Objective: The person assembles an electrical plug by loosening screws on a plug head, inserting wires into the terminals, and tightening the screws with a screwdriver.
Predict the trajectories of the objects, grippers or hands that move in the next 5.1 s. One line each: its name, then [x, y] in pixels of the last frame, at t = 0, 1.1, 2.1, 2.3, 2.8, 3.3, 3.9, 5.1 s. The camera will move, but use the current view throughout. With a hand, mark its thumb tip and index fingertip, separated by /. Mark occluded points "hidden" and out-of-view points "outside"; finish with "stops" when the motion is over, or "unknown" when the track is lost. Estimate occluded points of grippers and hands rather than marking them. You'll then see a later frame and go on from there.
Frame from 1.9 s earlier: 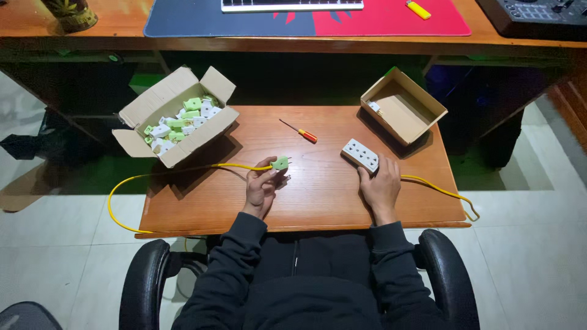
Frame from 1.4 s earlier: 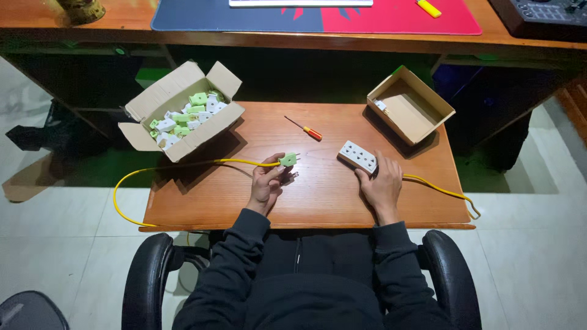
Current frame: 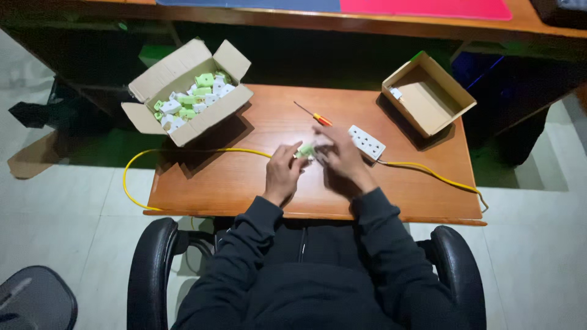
red and yellow screwdriver: [316, 116] [328, 150] [331, 155] [333, 158] stops
left hand: [305, 158]/[301, 142] [300, 147]/[295, 141] [304, 152]/[301, 148] stops
right hand: [317, 149]/[314, 127] [330, 149]/[328, 147] [333, 155]/[335, 155] [339, 152]/[336, 156] [331, 160]/[336, 150] [342, 154]/[339, 141] [345, 151]/[337, 142] [339, 155]/[338, 140]

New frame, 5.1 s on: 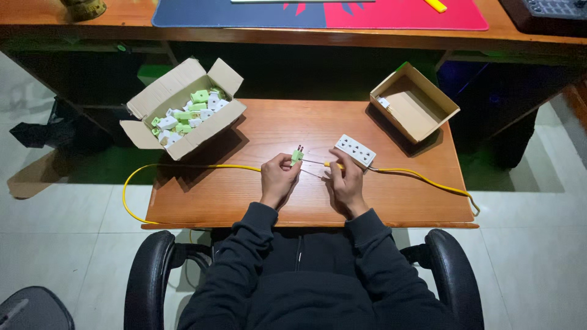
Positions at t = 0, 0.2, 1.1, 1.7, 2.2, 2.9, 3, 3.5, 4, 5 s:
red and yellow screwdriver: [327, 164] [328, 163] [328, 154] [324, 157] [319, 147] [331, 146] [329, 143] [323, 142] [324, 144] [323, 149]
left hand: [299, 164]/[295, 159] [299, 163]/[294, 158] [295, 161]/[292, 158] [296, 163]/[295, 155] [296, 160]/[297, 151] [294, 160]/[296, 143] [293, 160]/[294, 145] [290, 162]/[290, 144] [288, 162]/[295, 145] [284, 152]/[287, 148]
right hand: [331, 163]/[330, 148] [328, 166]/[335, 146] [325, 158]/[325, 155] [293, 161]/[302, 145] [298, 157]/[298, 141] [305, 153]/[309, 137] [307, 153]/[311, 139] [311, 153]/[311, 143] [298, 160]/[301, 148] [325, 157]/[324, 145]

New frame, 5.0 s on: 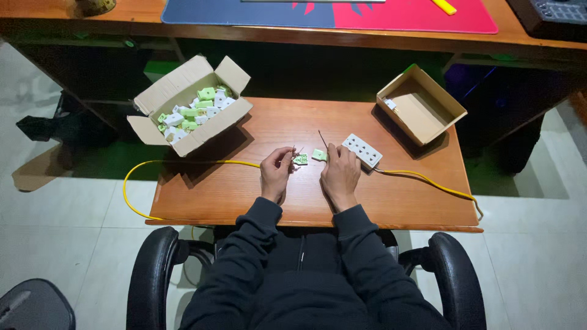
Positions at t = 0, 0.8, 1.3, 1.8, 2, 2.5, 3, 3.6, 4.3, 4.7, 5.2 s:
red and yellow screwdriver: [328, 149] [322, 159] [326, 160] [325, 160] [328, 162] [329, 164] stops
left hand: [289, 151]/[293, 148] [294, 154]/[290, 149] [295, 155]/[291, 150] stops
right hand: [330, 158]/[329, 146] [324, 157]/[321, 156] [333, 154]/[328, 152] [330, 153]/[330, 149] [343, 154]/[337, 149] [337, 154]/[333, 152] [333, 158]/[334, 151] [340, 152]/[332, 151] [332, 160]/[326, 159] [331, 161]/[327, 149] [323, 165]/[324, 155]

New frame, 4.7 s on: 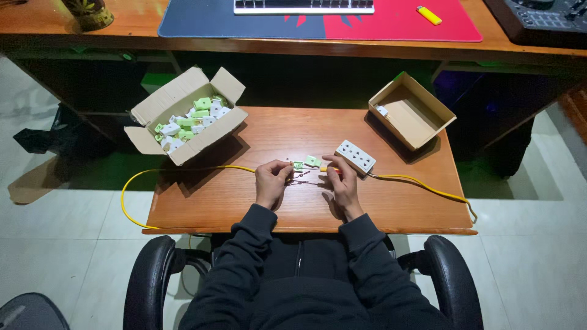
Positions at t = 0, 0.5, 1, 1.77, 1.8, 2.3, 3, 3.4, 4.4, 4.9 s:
red and yellow screwdriver: [324, 170] [326, 170] [328, 153] [306, 153] [305, 152] [301, 161] [301, 165] [302, 165] [299, 168] [298, 171]
left hand: [291, 166]/[291, 163] [292, 166]/[293, 160] [292, 166]/[294, 161] [290, 164]/[292, 157] [290, 164]/[291, 157] [293, 167]/[287, 152] [295, 170]/[289, 147] stops
right hand: [326, 167]/[321, 155] [318, 171]/[319, 161] [313, 153]/[318, 152] [306, 155]/[303, 152] [306, 154]/[303, 152] [304, 164]/[296, 158] [306, 165]/[299, 164] [305, 162]/[299, 159] [305, 171]/[295, 164] [301, 170]/[302, 166]

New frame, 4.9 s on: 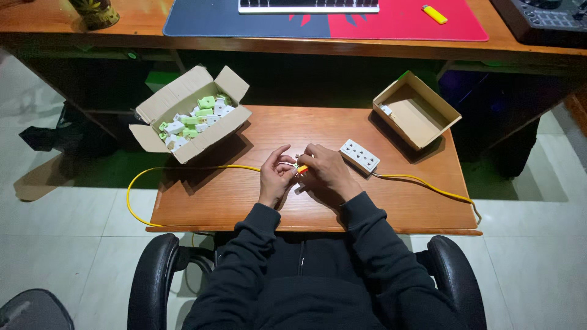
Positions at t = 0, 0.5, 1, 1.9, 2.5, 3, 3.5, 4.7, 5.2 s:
red and yellow screwdriver: [301, 170] [302, 170] [304, 169] [332, 160] [326, 165] [324, 169] [318, 167] [320, 166] [322, 163]
left hand: [296, 170]/[288, 144] [297, 170]/[292, 146] [299, 168]/[293, 147] [299, 164]/[298, 159] [299, 165]/[297, 157] [300, 165]/[297, 157] [300, 167]/[298, 156] [302, 170]/[304, 163] [300, 169]/[303, 161]
right hand: [303, 169]/[304, 165] [307, 169]/[304, 164] [309, 166]/[304, 163] [315, 156]/[318, 156] [312, 164]/[317, 162] [312, 167]/[318, 164] [308, 167]/[316, 165] [318, 162]/[320, 164] [316, 169]/[314, 154]

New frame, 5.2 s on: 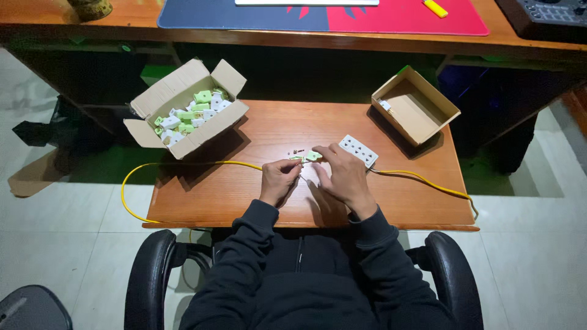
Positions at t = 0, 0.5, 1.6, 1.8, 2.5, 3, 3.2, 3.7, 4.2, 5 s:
red and yellow screwdriver: [321, 160] [319, 162] [331, 153] [326, 155] [323, 157] [333, 153] [323, 159] [311, 166] stops
right hand: [315, 166]/[313, 151] [318, 160]/[311, 144] [317, 154]/[325, 163] [307, 162]/[319, 164] [305, 167]/[311, 164] [313, 160]/[330, 160] [317, 164]/[316, 164] [299, 171]/[305, 171] [303, 168]/[307, 167] [301, 163]/[305, 165]

